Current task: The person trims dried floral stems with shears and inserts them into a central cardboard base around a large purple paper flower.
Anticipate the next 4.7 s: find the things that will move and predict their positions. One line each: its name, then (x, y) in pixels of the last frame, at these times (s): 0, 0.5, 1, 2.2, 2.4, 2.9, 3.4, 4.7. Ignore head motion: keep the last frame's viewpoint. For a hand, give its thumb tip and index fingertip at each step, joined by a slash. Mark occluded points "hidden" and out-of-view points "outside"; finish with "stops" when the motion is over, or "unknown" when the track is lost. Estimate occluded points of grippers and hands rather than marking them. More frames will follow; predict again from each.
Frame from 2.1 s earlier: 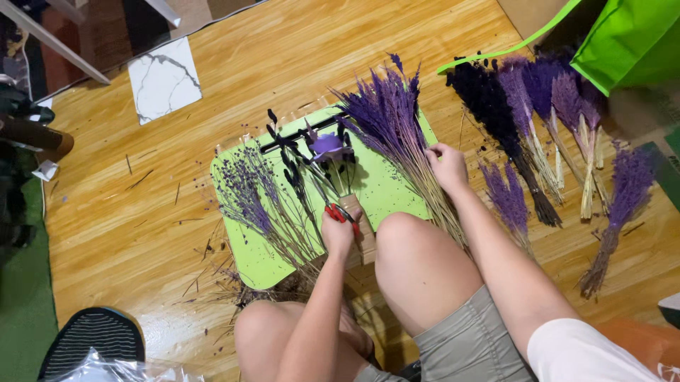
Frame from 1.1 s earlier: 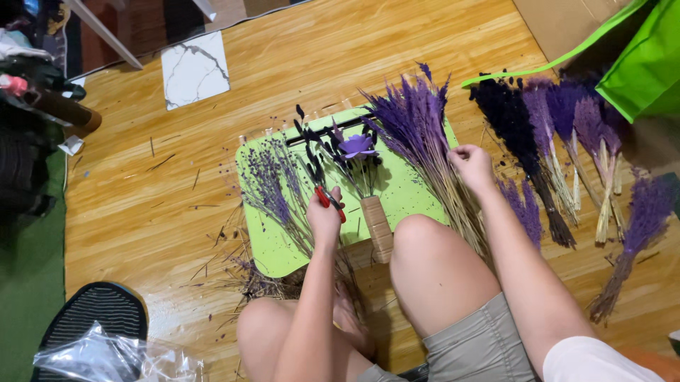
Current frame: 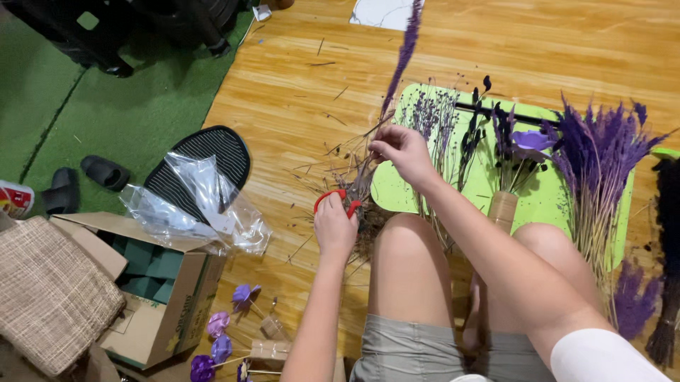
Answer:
red-handled scissors: (344, 196) (336, 232) (399, 160) (494, 194) (485, 191) (486, 173) (485, 181) (476, 179)
purple paper flower arrangement in cardboard base: (516, 168) (516, 168) (516, 168) (516, 168) (507, 163) (522, 126) (537, 147) (517, 147)
purple dried stem: (405, 55) (344, 94) (470, 52) (655, 46) (658, 40) outside outside (622, 27)
left hand: (355, 214)/(340, 201) (341, 250)/(335, 243) (427, 175)/(409, 166) (517, 214)/(491, 205) (513, 207)/(486, 196) (528, 184)/(494, 174) (525, 195)/(492, 182) (512, 191)/(487, 179)
right hand: (372, 144)/(372, 141) (344, 170)/(344, 167) (424, 146)/(426, 139) (579, 134)/(582, 130) (591, 129)/(595, 123) (592, 122)/(598, 119) (580, 125)/(592, 122) (541, 143)/(544, 133)

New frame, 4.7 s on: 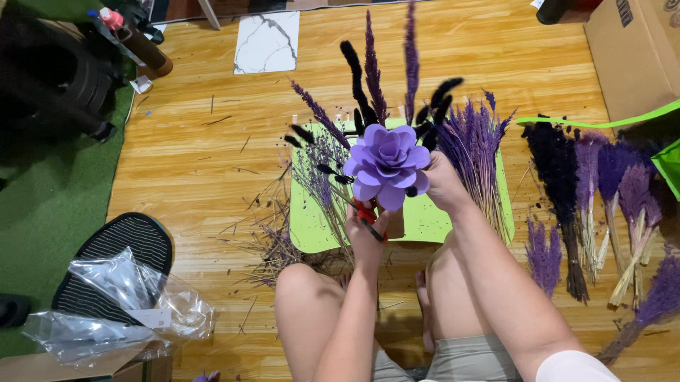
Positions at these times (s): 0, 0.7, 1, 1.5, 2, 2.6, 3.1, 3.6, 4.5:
red-handled scissors: (361, 210) (360, 211) (362, 209) (387, 220) (393, 228) (376, 206) (258, 252) (235, 310) (391, 216)
purple paper flower arrangement in cardboard base: (388, 170) (380, 169) (369, 162) (393, 179) (401, 192) (407, 195) (407, 195) (407, 195) (404, 190)
purple dried stem: hidden hidden hidden hidden hidden (472, 55) (255, 116) (255, 132) (505, 72)
left hand: (394, 211)/(370, 207) (395, 208)/(368, 208) (393, 208)/(368, 208) (415, 221)/(396, 223) (417, 232)/(399, 235) (384, 217)/(376, 207) (266, 266)/(253, 263) (251, 315)/(252, 310) (416, 232)/(392, 225)
right hand: (392, 171)/(393, 161) (395, 173)/(393, 164) (402, 172)/(395, 162) (492, 189)/(496, 186) (490, 188)/(493, 187) (458, 122)/(461, 113) (253, 204)/(253, 198) (268, 204)/(264, 206) (469, 151)/(470, 146)

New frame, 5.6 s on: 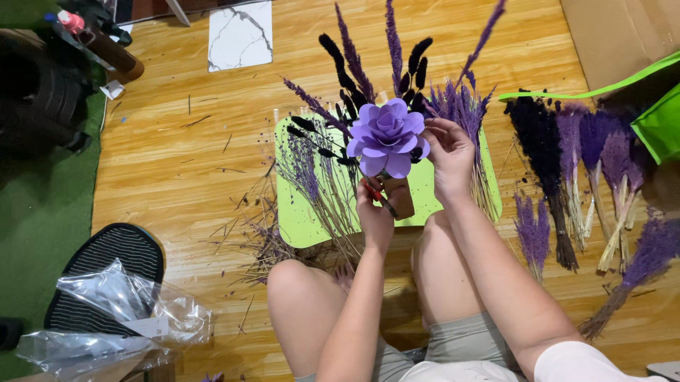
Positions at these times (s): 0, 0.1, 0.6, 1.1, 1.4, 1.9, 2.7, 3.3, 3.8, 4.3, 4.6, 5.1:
red-handled scissors: (376, 194) (376, 194) (375, 195) (374, 198) (372, 198) (367, 197) (358, 194) (374, 210) (379, 213) (372, 207) (367, 203) (366, 203)
purple paper flower arrangement in cardboard base: (388, 149) (389, 149) (390, 153) (387, 156) (379, 155) (372, 155) (365, 147) (379, 173) (380, 177) (389, 173) stops
purple dried stem: (394, 49) (385, 48) (386, 48) (383, 45) (374, 44) (365, 45) (374, 44) hidden hidden hidden hidden hidden
purple dried stem: (479, 47) (481, 44) (473, 38) (442, 40) (407, 43) (426, 48) (425, 59) hidden hidden hidden hidden hidden
left hand: (399, 192)/(381, 190) (398, 191)/(380, 189) (396, 195)/(379, 193) (391, 196)/(377, 194) (390, 193)/(373, 189) (386, 190)/(369, 185) (391, 191)/(367, 193) (402, 214)/(385, 215) (401, 218)/(386, 220) (394, 209)/(381, 211) (386, 201)/(375, 203) (386, 201)/(377, 202)
right hand: (423, 128)/(429, 121) (422, 131)/(428, 123) (416, 137)/(423, 130) (400, 143)/(404, 141) (389, 154)/(394, 152) (384, 158)/(388, 150) (391, 163)/(395, 151) (473, 169)/(475, 167) (467, 171)/(470, 169) (480, 168)/(482, 165) (461, 167)/(464, 162) (466, 169)/(471, 166)

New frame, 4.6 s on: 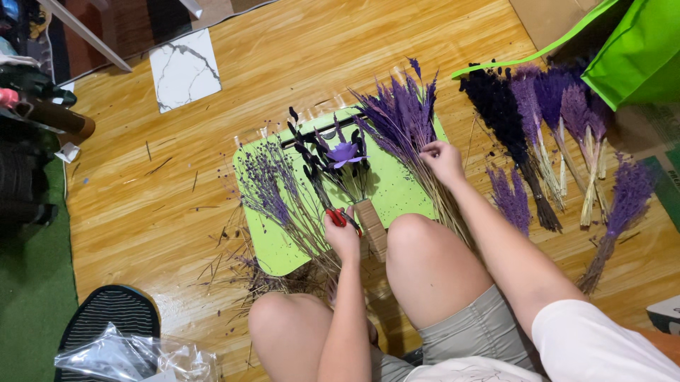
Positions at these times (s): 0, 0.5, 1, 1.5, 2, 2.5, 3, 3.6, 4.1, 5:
red-handled scissors: (334, 213) (332, 214) (333, 214) (333, 213) (332, 212) (307, 206) (209, 316) (197, 345) (200, 275) (282, 232)
purple paper flower arrangement in cardboard base: (351, 178) (351, 178) (351, 178) (351, 178) (351, 178) (351, 178) (351, 178) (351, 178) (351, 178) (330, 168)
purple dried stem: hidden hidden hidden hidden hidden (419, 27) (114, 207) (111, 244) (132, 230) (233, 185)
left hand: (352, 208)/(342, 211) (351, 207)/(343, 210) (351, 206)/(343, 210) (351, 205)/(343, 209) (348, 202)/(340, 207) (315, 214)/(302, 205) (227, 331)/(202, 326) (213, 329)/(208, 333) (224, 251)/(211, 263) (299, 216)/(286, 221)
right hand: (418, 156)/(420, 151) (425, 155)/(429, 151) (422, 156)/(427, 150) (431, 146)/(429, 148) (431, 150)/(434, 148) (385, 100)/(391, 93) (176, 294)/(175, 283) (196, 297)/(194, 294) (265, 261)/(260, 258) (336, 216)/(353, 195)

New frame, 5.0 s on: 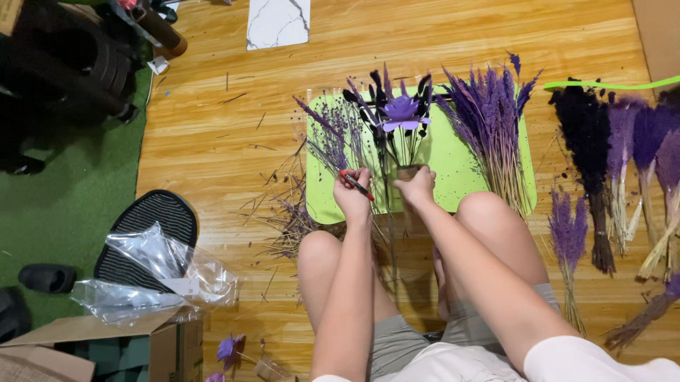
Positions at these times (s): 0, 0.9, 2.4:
red-handled scissors: (348, 179) (325, 170) (332, 170)
purple paper flower arrangement in cardboard base: (403, 138) (383, 142) (386, 140)
purple dried stem: hidden (437, 69) (452, 72)
purple dried stem: (320, 121) (280, 113) (288, 116)
left hand: (370, 169)/(356, 170) (350, 158)/(335, 163) (359, 159)/(346, 164)
right hand: (395, 185)/(417, 171) (364, 187)/(386, 166) (365, 184)/(391, 163)

